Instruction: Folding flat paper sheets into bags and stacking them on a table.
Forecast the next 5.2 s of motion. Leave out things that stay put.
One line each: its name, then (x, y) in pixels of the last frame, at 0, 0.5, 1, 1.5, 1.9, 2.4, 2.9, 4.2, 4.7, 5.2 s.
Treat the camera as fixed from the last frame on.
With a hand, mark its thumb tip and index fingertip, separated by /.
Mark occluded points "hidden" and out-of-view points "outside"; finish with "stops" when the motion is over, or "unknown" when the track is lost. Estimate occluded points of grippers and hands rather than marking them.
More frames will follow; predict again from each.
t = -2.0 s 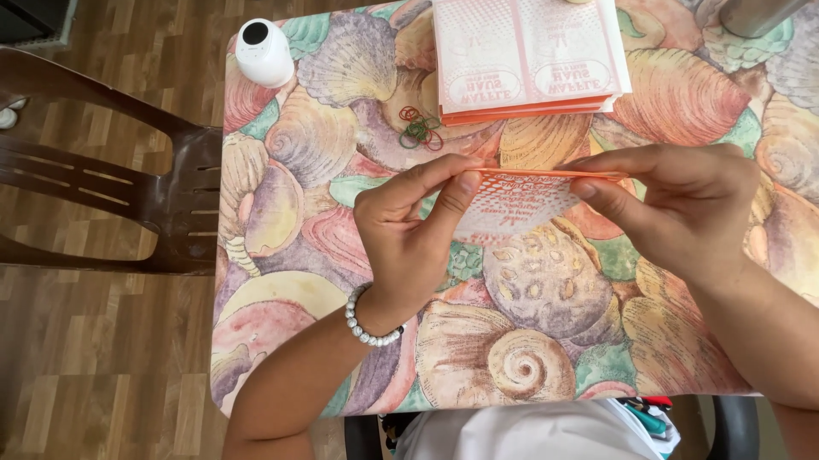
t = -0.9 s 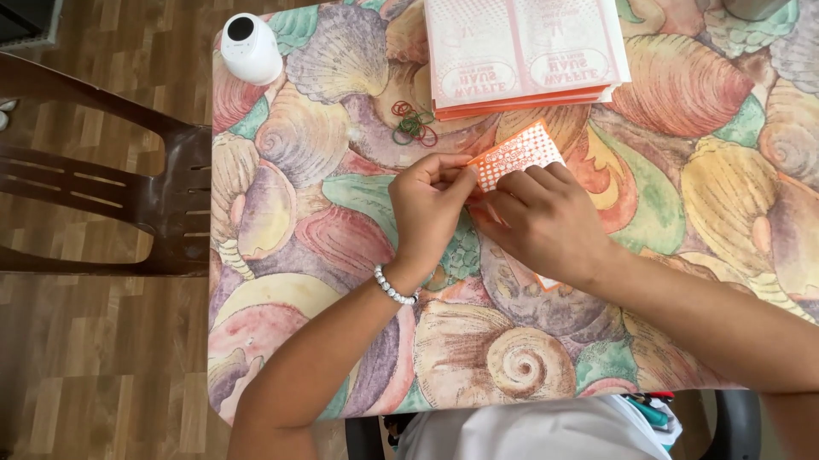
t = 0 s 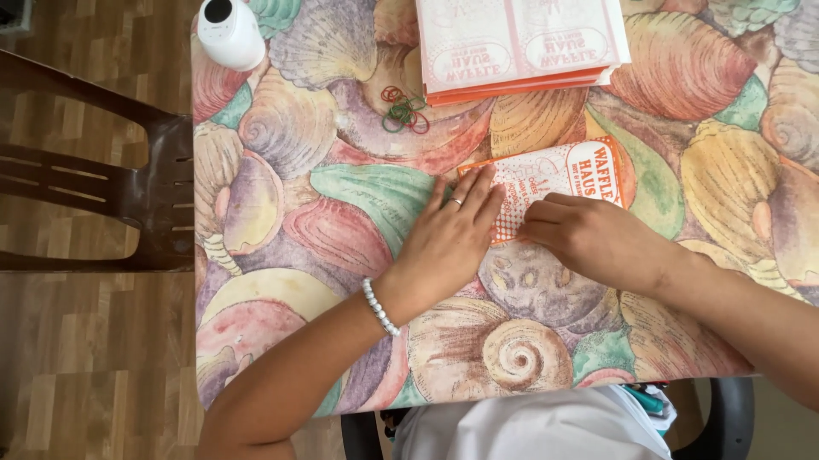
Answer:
folded orange and white paper bag: (544, 189) (550, 189) (551, 189) (548, 192) (539, 188) (541, 190) (539, 191) (570, 196) (689, 189) outside
left hand: (490, 227)/(502, 188) (495, 230)/(507, 180) (495, 232)/(509, 180) (495, 233)/(506, 181) (489, 233)/(504, 182) (496, 236)/(506, 183) (494, 237)/(502, 184) (500, 163)/(495, 171) (537, 135)/(541, 144) (475, 77)/(472, 72)
right hand: (528, 238)/(527, 236) (579, 233)/(575, 222) (604, 226)/(592, 217) (569, 209)/(558, 195) (554, 167)/(546, 160) (573, 246)/(564, 228) (541, 184)/(522, 159) (760, 144)/(763, 145) (786, 196)/(776, 170) outside

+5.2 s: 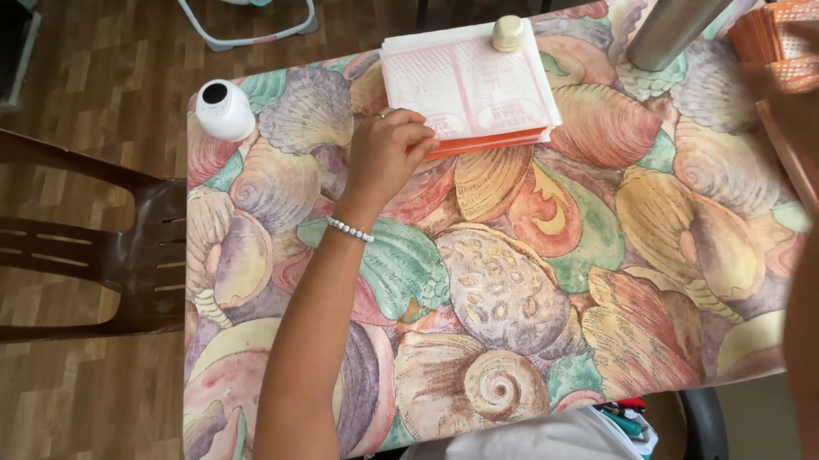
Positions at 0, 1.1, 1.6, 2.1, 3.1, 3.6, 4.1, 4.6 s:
flat printed Waffle Haus paper sheet: (465, 84) (459, 84) (459, 87) (460, 84) (453, 87) (428, 101) (438, 79) (482, 132)
small cream-colored bottle: (508, 33) (508, 33) (508, 33) (508, 33) (508, 33) (493, 55) (500, 52) (510, 48)
left hand: (436, 142)/(433, 138) (422, 135)/(420, 128) (420, 137)/(400, 106) (416, 134)/(412, 128) (416, 134)/(405, 129) (341, 88)/(358, 91) (366, 99)/(372, 99) (399, 150)/(404, 133)
right hand: (693, 115)/(703, 73) (478, 121)/(459, 127) (453, 131)/(453, 131) (459, 118)/(466, 123) (464, 113)/(460, 76) (474, 65)/(483, 48) (532, 43)/(537, 21) (534, 142)/(539, 115)

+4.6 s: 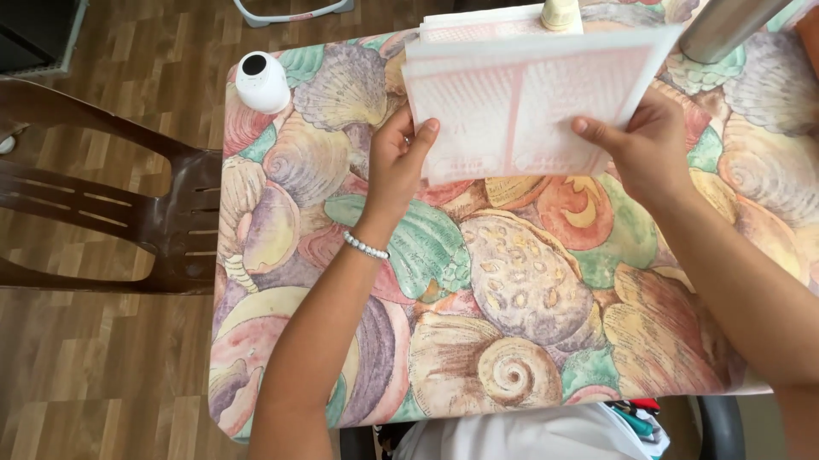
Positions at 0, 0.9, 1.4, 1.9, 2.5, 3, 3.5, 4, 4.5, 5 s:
flat printed Waffle Haus paper sheet: (522, 110) (529, 145) (526, 148) (525, 146) (525, 143) (522, 148) (525, 147) (526, 148) (537, 263) (533, 250)
left hand: (437, 122)/(443, 106) (436, 155)/(440, 164) (440, 160)/(447, 145) (441, 161)/(447, 156) (439, 159)/(442, 147) (437, 158)/(444, 158) (438, 159)/(443, 168) (438, 161)/(444, 169) (435, 210)/(427, 185) (453, 197)/(457, 194)
right hand: (576, 123)/(584, 96) (587, 154)/(604, 123) (589, 152)/(606, 126) (587, 156)/(597, 140) (585, 159)/(596, 155) (579, 163)/(584, 162) (574, 159)/(652, 80) (506, 103)/(535, 118) (505, 192)/(511, 192) (503, 193)/(506, 191)

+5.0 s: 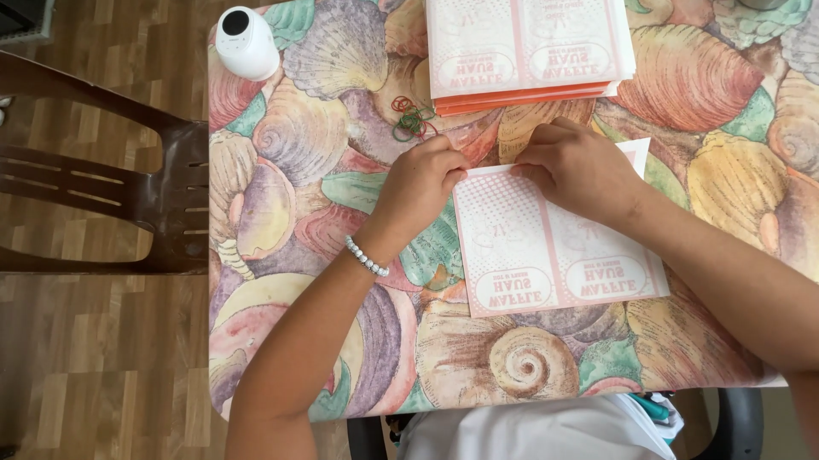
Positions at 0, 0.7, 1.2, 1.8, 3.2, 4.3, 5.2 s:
left hand: (463, 174)/(467, 171) (460, 175)/(467, 177) (471, 182)/(475, 177) (461, 183)/(453, 201) (482, 210)/(489, 178) (504, 201)/(507, 181) (514, 194)/(550, 166)
right hand: (520, 169)/(523, 166) (526, 168)/(525, 168) (540, 181)/(510, 171) (540, 186)/(511, 176) (545, 183)/(546, 183) (570, 177)/(558, 173) (608, 171)/(591, 172)

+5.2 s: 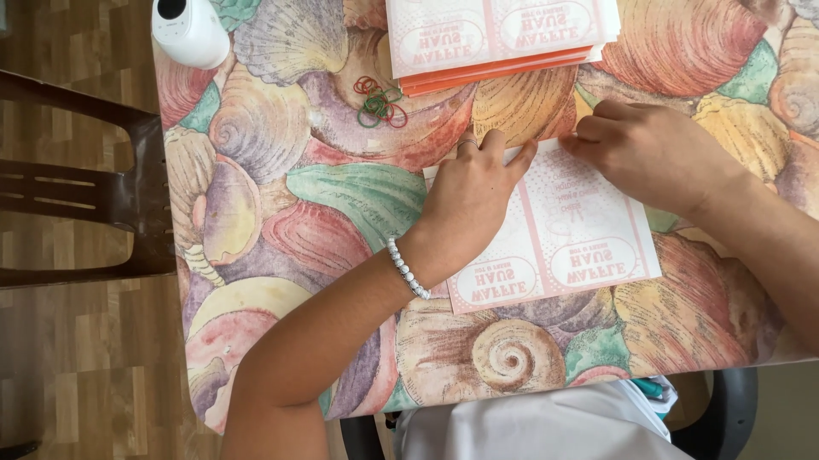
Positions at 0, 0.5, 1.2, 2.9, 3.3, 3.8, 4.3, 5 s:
flat printed Waffle Haus paper sheet: (532, 222) (531, 223) (532, 223) (588, 135) (557, 172) (541, 247) (515, 236) (516, 237)
left hand: (492, 177)/(529, 144) (492, 174)/(530, 148) (444, 190)/(469, 157) (503, 159)/(506, 124) (503, 171)/(506, 152) (426, 209)/(417, 181) (437, 211)/(421, 173) (440, 208)/(420, 151)
right hand: (592, 145)/(575, 147) (635, 141)/(605, 137) (609, 142)/(594, 140) unknown

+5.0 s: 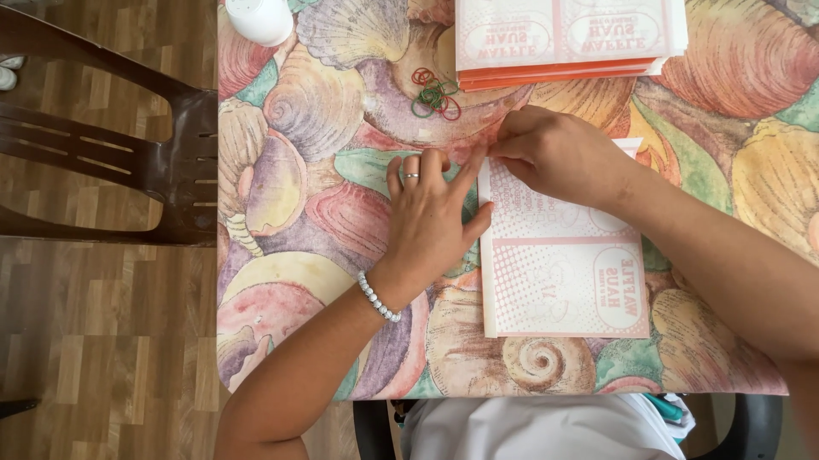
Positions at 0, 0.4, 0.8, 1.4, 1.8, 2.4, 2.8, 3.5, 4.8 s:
left hand: (489, 204)/(478, 146) (489, 207)/(477, 165) (490, 206)/(476, 166) (489, 207)/(477, 162) (490, 206)/(474, 160) (493, 206)/(513, 157) (496, 203)/(515, 156) (498, 185)/(520, 158) (524, 175)/(557, 154)
right hand: (503, 159)/(499, 158) (522, 168)/(520, 173) (520, 163)/(524, 168) (516, 162)/(527, 170) (509, 167)/(512, 167) (552, 170)/(558, 172) (554, 166)/(556, 170) (578, 166)/(558, 165) (617, 168)/(577, 158)

